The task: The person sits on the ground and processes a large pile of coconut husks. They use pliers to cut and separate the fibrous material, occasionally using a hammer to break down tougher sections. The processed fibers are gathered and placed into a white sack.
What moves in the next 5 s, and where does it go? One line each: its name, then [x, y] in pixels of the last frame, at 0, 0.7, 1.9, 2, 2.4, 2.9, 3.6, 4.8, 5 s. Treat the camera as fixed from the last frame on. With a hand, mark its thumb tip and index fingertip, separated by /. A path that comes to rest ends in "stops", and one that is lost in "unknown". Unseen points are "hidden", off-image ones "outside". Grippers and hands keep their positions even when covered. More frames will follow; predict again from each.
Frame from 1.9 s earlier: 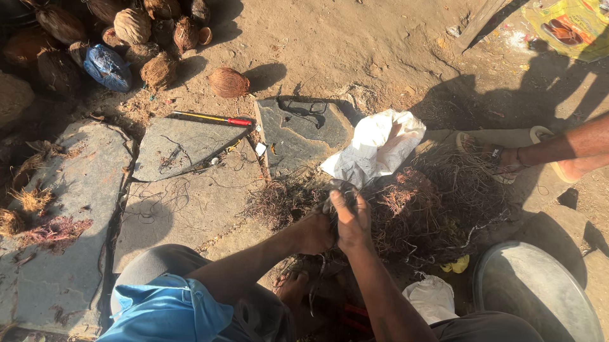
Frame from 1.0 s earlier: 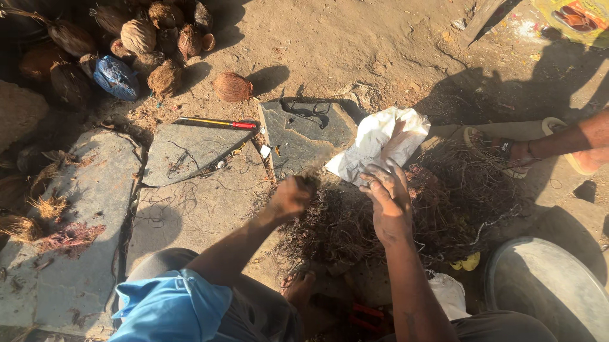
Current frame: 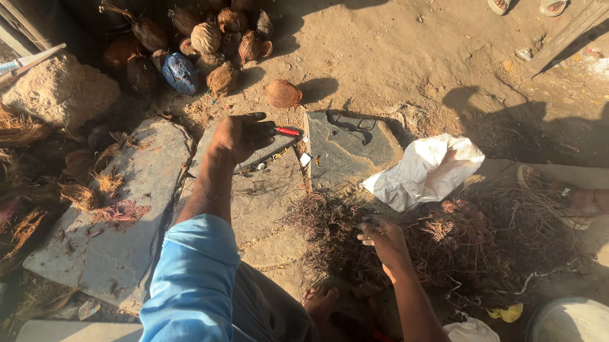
tangled bundle of dark wiry strands: [381, 242] [403, 245] [402, 250] [402, 247] [393, 245] [400, 245] [399, 241] [397, 245] [401, 244]
left hand: [247, 114]/[265, 115] [279, 99]/[245, 85] [352, 168]/[344, 148] [327, 187]/[310, 172] [346, 242]/[339, 244] [395, 257]/[392, 244] [393, 250]/[381, 248] [385, 252]/[390, 241] [388, 252]/[377, 235]
right hand: [364, 225]/[362, 221] [404, 218]/[403, 211] [399, 236]/[403, 231] [395, 240]/[392, 233] [391, 249]/[398, 238] [399, 251]/[401, 242] [390, 266]/[400, 245] [391, 261]/[398, 246] [413, 259]/[425, 248]

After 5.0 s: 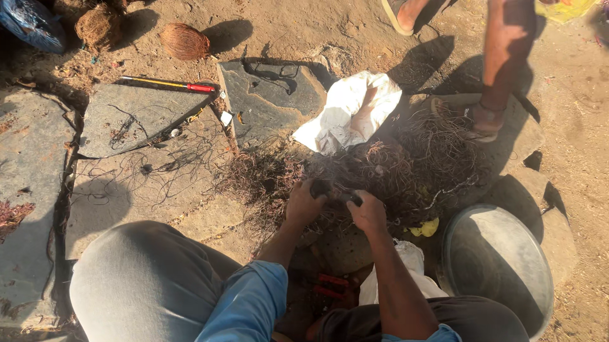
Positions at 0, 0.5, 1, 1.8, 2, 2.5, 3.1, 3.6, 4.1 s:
tangled bundle of dark wiry strands: [335, 190] [339, 188] [336, 194] [354, 190] [351, 190] [330, 192] [328, 194] [331, 199] [334, 199]
left hand: [323, 200]/[311, 186] [330, 212]/[330, 199] [320, 187]/[318, 190] [342, 192]/[343, 175] [330, 184]/[338, 170] [306, 187]/[305, 181] [313, 188]/[310, 191] [302, 176]/[299, 179] [301, 181]/[303, 167]
right hand: [347, 201]/[357, 189] [349, 207]/[361, 201] [342, 204]/[351, 200] [373, 188]/[373, 185] [374, 177]/[364, 175] [351, 176]/[351, 168] [334, 197]/[334, 191] [315, 305]/[315, 281] [331, 301]/[332, 290]

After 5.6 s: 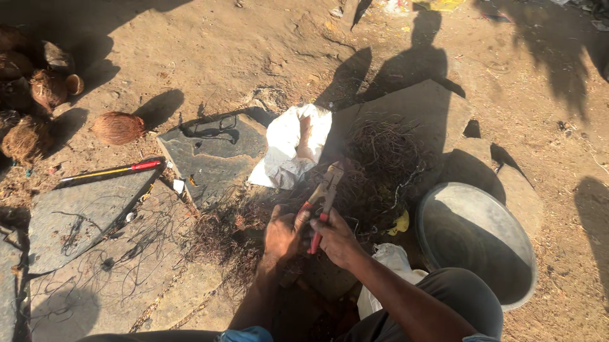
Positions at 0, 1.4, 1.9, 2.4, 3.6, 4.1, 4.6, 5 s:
red-handled pliers: [322, 201] [300, 250] [299, 250] [302, 246] [298, 243] [303, 237] [316, 240] [294, 259]
tangled bundle of dark wiry strands: [309, 207] [305, 211] [304, 212] [302, 208] [303, 209] [308, 209] [287, 217] [284, 211]
ragged black strip: hidden hidden hidden hidden hidden hidden [222, 202] [198, 184]
left hand: [305, 215]/[296, 231] [269, 208]/[271, 204] [266, 205]/[271, 210] [269, 209]/[268, 206] [269, 213]/[267, 212] [290, 212]/[285, 225] [204, 192]/[217, 198] [169, 162]/[190, 180]
right hand: [312, 223]/[309, 211] [303, 267]/[296, 259] [303, 269]/[300, 262] [310, 266]/[308, 261] [291, 258]/[299, 266] [296, 250]/[307, 263] [309, 242]/[316, 257] [291, 275]/[291, 279]

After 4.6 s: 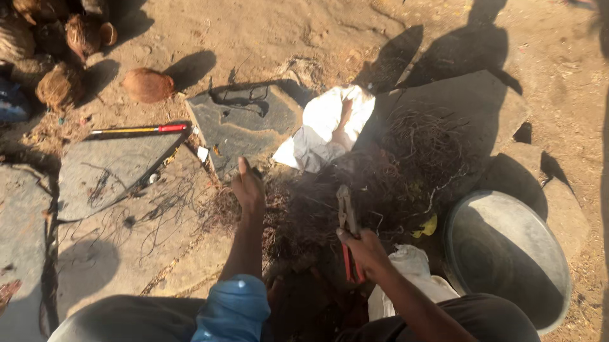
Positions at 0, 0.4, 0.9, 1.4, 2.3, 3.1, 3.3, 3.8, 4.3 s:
red-handled pliers: [349, 233] [325, 251] [306, 254] [352, 200] [326, 251] [303, 253] [303, 248] [312, 254] [327, 266]
ragged black strip: [257, 177] [240, 159] [243, 172] [304, 196] [246, 172] [249, 178] [253, 180] [248, 187] [193, 189]
left hand: [241, 164]/[253, 172] [213, 132]/[232, 154] [222, 143]/[234, 153] [311, 189]/[300, 192] [229, 143]/[240, 154] [229, 151]/[240, 160] [233, 153]/[249, 163] [223, 157]/[240, 166] [176, 184]/[193, 184]
right hand: [342, 234]/[346, 250] [319, 265]/[319, 268] [301, 263]/[305, 265] [340, 199]/[334, 199] [325, 274]/[312, 258] [303, 277]/[296, 261] [305, 266]/[304, 248] [304, 255]/[312, 270] [324, 279]/[331, 291]

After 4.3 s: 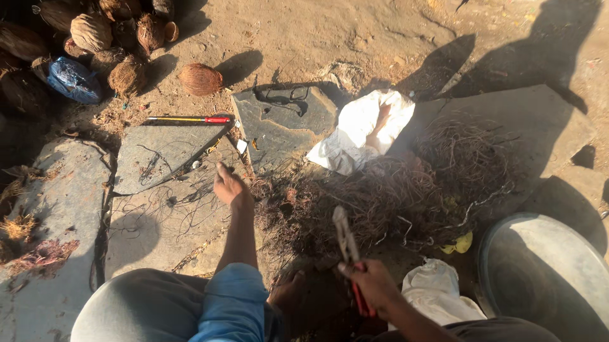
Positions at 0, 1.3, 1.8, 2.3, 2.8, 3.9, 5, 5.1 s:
red-handled pliers: [350, 256] [360, 279] [343, 302] [352, 311] stops
tangled bundle of dark wiry strands: [352, 201] [349, 202] [350, 212] [347, 216] [345, 211] [356, 206] [350, 202] [350, 201]
ragged black strip: [229, 171] [286, 117] stops
left hand: [215, 165]/[229, 167] [323, 208]/[312, 202] [310, 173]/[313, 174] [329, 191]/[332, 180] [317, 182]/[319, 181] [325, 184]/[328, 185] [323, 190]/[326, 186] [321, 189]/[324, 186]
right hand: [345, 270]/[352, 284] [364, 292]/[374, 291] [345, 307]/[349, 304] [345, 220]/[351, 207] [350, 213]/[346, 213] [371, 232]/[365, 223] [335, 227]/[338, 220] [342, 219]/[344, 218]

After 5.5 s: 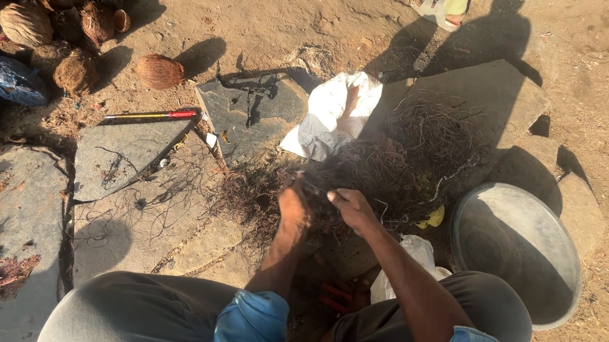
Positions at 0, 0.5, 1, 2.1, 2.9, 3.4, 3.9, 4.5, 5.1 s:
tangled bundle of dark wiry strands: [324, 185] [317, 195] [324, 196] [328, 192] [315, 196] [339, 192] [333, 197] [321, 199] [318, 196]
left hand: [301, 180]/[309, 182] [289, 185]/[286, 193] [311, 183]/[323, 183] [328, 199]/[326, 190] [291, 171]/[295, 166] [319, 195]/[326, 180] [319, 193]/[320, 190] [284, 176]/[289, 176] [261, 168]/[268, 164]
right hand: [333, 195]/[333, 198] [330, 201]/[332, 191] [335, 198]/[339, 185] [335, 198]/[335, 188] [330, 197]/[329, 193] [362, 183]/[362, 176] [334, 209]/[341, 182] [345, 205]/[344, 194] [365, 207]/[375, 187]

